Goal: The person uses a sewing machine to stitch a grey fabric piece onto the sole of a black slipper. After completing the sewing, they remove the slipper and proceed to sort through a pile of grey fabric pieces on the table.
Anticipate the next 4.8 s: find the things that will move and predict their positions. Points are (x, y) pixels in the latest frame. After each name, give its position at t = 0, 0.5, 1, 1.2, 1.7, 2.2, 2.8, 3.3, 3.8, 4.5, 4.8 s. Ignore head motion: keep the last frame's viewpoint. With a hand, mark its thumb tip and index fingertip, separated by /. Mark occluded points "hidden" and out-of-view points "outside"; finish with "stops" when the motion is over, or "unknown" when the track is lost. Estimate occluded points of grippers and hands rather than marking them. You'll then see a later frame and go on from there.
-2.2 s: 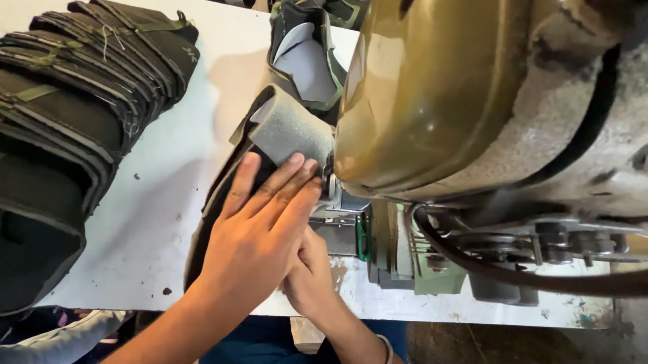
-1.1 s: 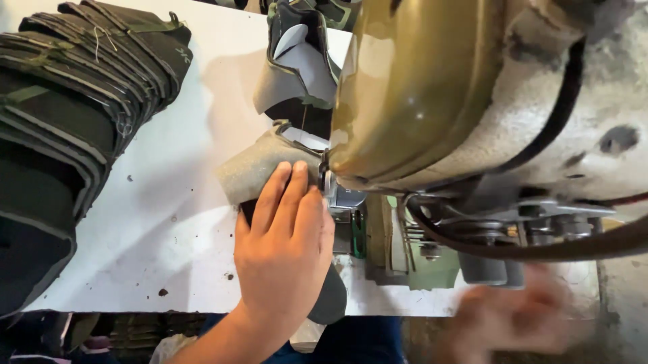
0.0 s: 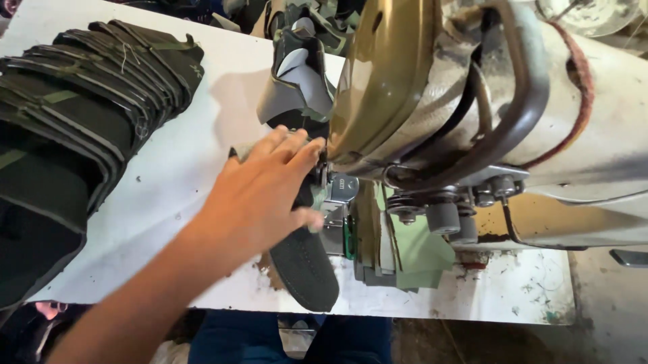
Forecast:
black slipper upper with grey lining: (294, 217) (280, 152) (292, 111) stops
black slipper upper with green trim: (35, 222) (35, 222) (35, 222) (35, 222) (35, 222) (35, 222) outside (151, 310) (243, 302) (236, 328) (232, 330)
grey fabric piece: hidden hidden hidden hidden hidden outside (356, 297) (364, 329) outside outside outside
light green fabric piece: (421, 248) (421, 248) (421, 248) (421, 248) (478, 259) (424, 265) stops
left hand: (317, 219)/(313, 149) (293, 156)/(324, 117) (274, 194)/(255, 158) (271, 264)/(249, 232) (422, 271)/(421, 233) outside (8, 220)/outside (220, 338)/(214, 310) outside/(281, 352) outside outside

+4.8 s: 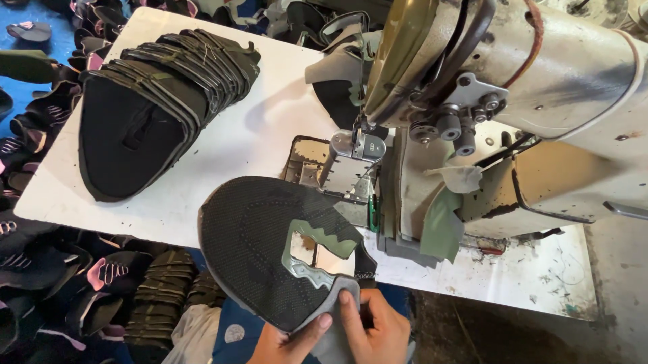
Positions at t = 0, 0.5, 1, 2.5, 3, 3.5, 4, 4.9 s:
black slipper upper with green trim: (278, 251) (287, 241) (322, 161) (336, 117) (293, 147) (290, 150) (293, 163) (284, 139)
grey fabric piece: (332, 326) (336, 319) (327, 221) (318, 152) (339, 188) (335, 174) (334, 208) (332, 196)
left hand: (325, 320)/(319, 289) (320, 313)/(312, 280) (336, 188)/(336, 157) (329, 137)/(340, 131) (334, 165)/(338, 161) (331, 170)/(314, 151) (310, 190)/(294, 165) (324, 198)/(348, 178)
right hand: (345, 294)/(350, 302) (342, 290)/(350, 274) (354, 192)/(362, 177) unknown

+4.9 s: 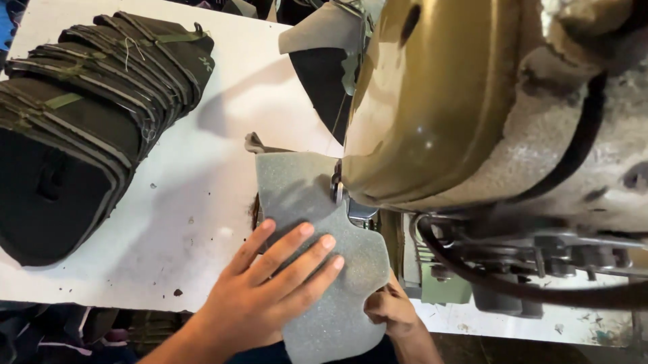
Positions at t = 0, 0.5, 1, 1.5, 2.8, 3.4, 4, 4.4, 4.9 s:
black slipper upper with green trim: (257, 150) (284, 139) (266, 182) (268, 183) (257, 191) (270, 137) (238, 178) (241, 178) (245, 179)
grey fabric piece: (319, 248) (295, 247) (300, 224) (312, 236) (303, 223) (296, 191) (288, 212) (295, 187) (296, 189)
left hand: (299, 288)/(334, 258) (279, 261)/(312, 234) (290, 305)/(280, 282) (309, 297)/(322, 268) (299, 281)/(311, 259) (287, 240)/(301, 220) (318, 277)/(330, 243) (328, 253)/(345, 215) (318, 258)/(337, 212)
right hand: (375, 307)/(354, 260) (315, 318)/(310, 287) (334, 288)/(312, 277) (334, 261)/(321, 249) (282, 309)/(274, 270) (265, 261)/(255, 245) (309, 299)/(304, 289) (319, 275)/(308, 272) (310, 271)/(313, 263)

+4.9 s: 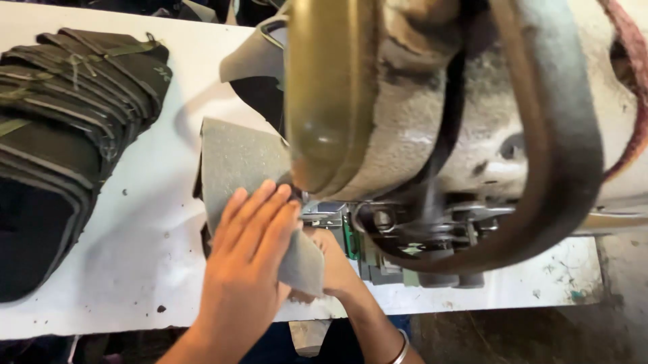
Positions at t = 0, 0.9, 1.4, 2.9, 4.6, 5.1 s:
black slipper upper with green trim: (200, 187) (205, 230) (219, 202) (250, 235) (258, 285) (231, 179)
grey fabric piece: (255, 192) (261, 213) (263, 188) (230, 187) (193, 171) (225, 37)
left hand: (280, 256)/(291, 208) (281, 278)/(293, 249) (277, 267)/(287, 237) (282, 242)/(283, 219) (292, 234)/(272, 151) (256, 161)/(285, 114)
right hand: (282, 273)/(285, 264) (319, 278)/(330, 227) (286, 274)/(289, 237) (297, 273)/(278, 260) unknown

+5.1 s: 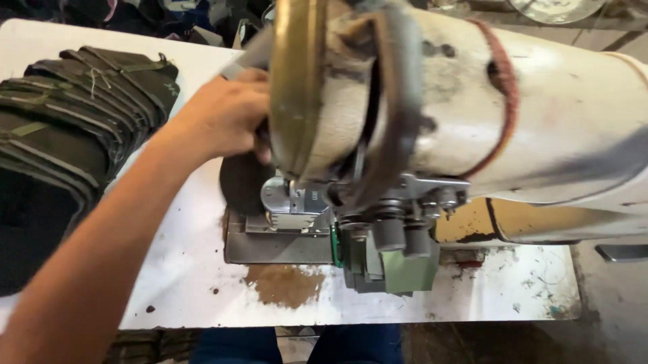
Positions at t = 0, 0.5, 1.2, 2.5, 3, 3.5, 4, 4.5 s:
black slipper upper with green trim: (243, 177) (259, 160) (281, 138) stops
grey fabric piece: (248, 61) (257, 81) (267, 104) stops
black slipper upper with green trim: (30, 207) (30, 207) (30, 207) (30, 207) (29, 194) (5, 260) (225, 289) (243, 302)
grey fabric piece: hidden hidden hidden outside (383, 305) (387, 295) outside outside
light green fabric piece: (410, 268) (410, 268) (408, 246) hidden hidden hidden hidden hidden
left hand: (264, 165)/(292, 126) (265, 196)/(253, 157) (393, 289)/(390, 259) outside (27, 224)/(26, 205) (14, 209)/outside outside/(248, 349) outside

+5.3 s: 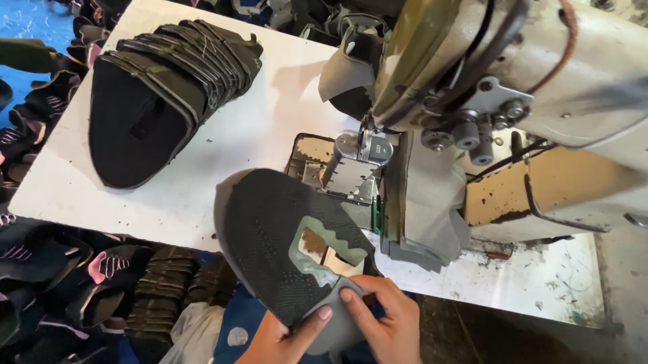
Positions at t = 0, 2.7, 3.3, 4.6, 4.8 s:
black slipper upper with green trim: (289, 241) (309, 116) (305, 136) (301, 128) (299, 118)
grey fabric piece: (336, 322) (338, 180) (335, 199) stops
left hand: (324, 310)/(325, 288) (332, 187)/(308, 156) (320, 208)/(325, 181) (330, 211)/(352, 184) (321, 202)/(347, 177)

